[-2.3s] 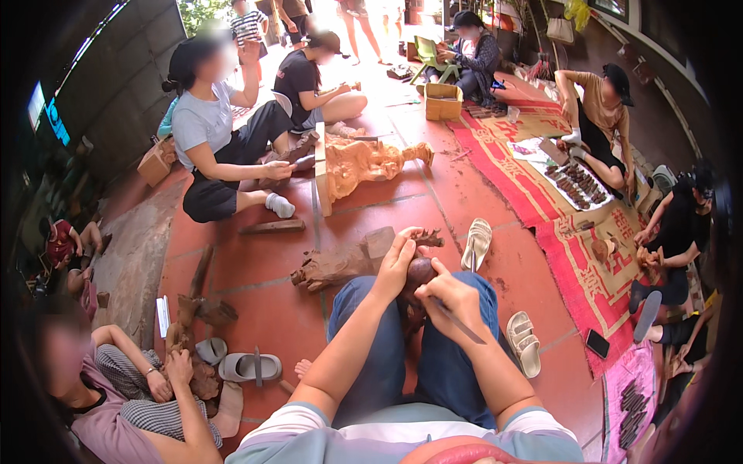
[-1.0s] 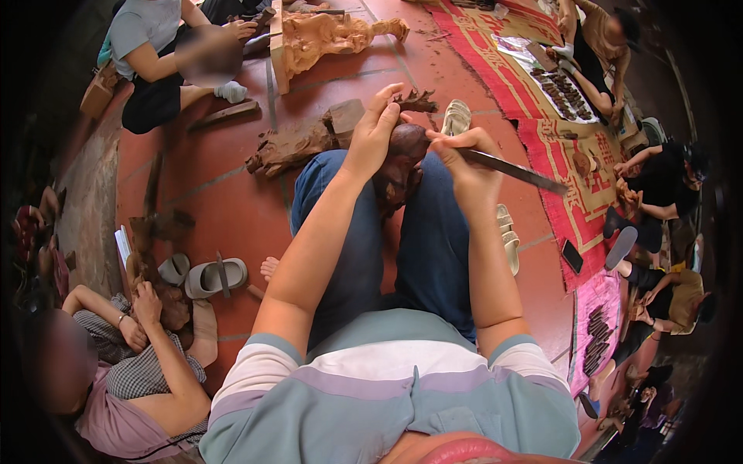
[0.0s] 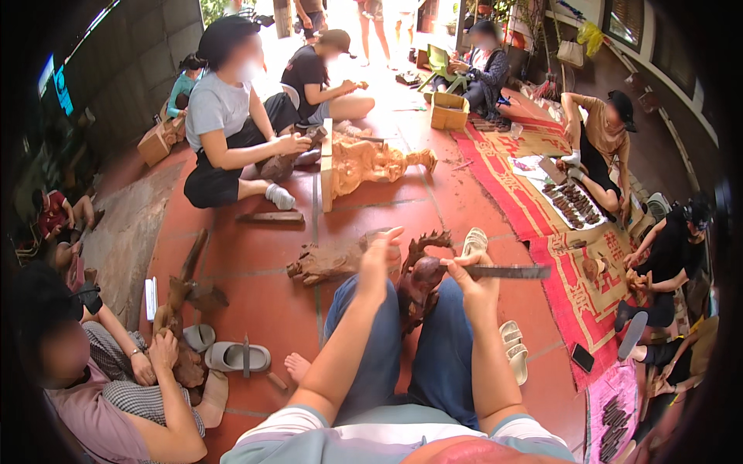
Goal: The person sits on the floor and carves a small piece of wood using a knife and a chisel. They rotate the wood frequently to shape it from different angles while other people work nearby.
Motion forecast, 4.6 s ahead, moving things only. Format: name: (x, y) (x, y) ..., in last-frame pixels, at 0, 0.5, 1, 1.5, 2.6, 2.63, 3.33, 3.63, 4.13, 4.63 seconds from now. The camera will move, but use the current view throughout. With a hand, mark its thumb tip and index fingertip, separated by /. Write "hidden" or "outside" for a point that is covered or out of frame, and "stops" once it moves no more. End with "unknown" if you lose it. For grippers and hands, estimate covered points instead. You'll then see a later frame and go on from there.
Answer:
flat metal carving blade: (497, 271) (494, 275) (492, 278) (493, 278) (490, 279) (490, 278) (491, 280) (490, 279) (487, 291) (476, 280)
left hand: (376, 233)/(399, 234) (190, 376)/(305, 458) (197, 373)/(312, 463) (196, 369)/(311, 455) (176, 373)/(263, 457) (176, 371)/(261, 455) (191, 386)/(277, 453) (195, 399)/(278, 455) (193, 398)/(282, 458) (194, 402)/(273, 462)

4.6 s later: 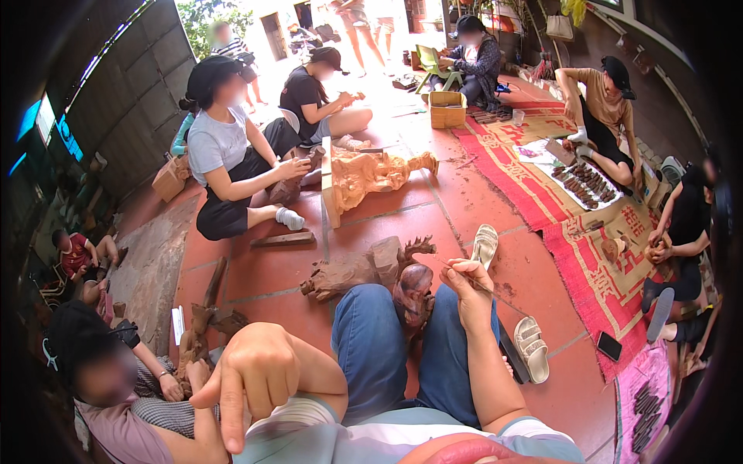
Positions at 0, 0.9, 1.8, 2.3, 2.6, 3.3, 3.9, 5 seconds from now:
left hand: (189, 398)/(248, 451) (200, 413)/(260, 463) (186, 356)/(237, 413) (192, 395)/(263, 443) (189, 410)/(262, 453) (194, 417)/(268, 456) (194, 422)/(270, 459) (218, 375)/(297, 403)

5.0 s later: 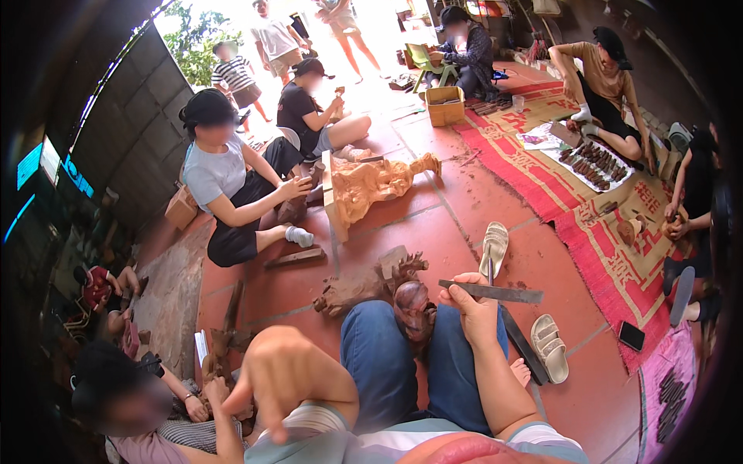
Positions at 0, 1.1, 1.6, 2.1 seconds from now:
flat metal carving blade: (491, 291) (459, 333) (484, 297) (482, 301)
left hand: (218, 404)/(286, 428) (399, 285)/(413, 278) stops
right hand: (452, 288)/(457, 281) (424, 313)/(427, 308) (436, 299)/(438, 293) (435, 303)/(437, 298)

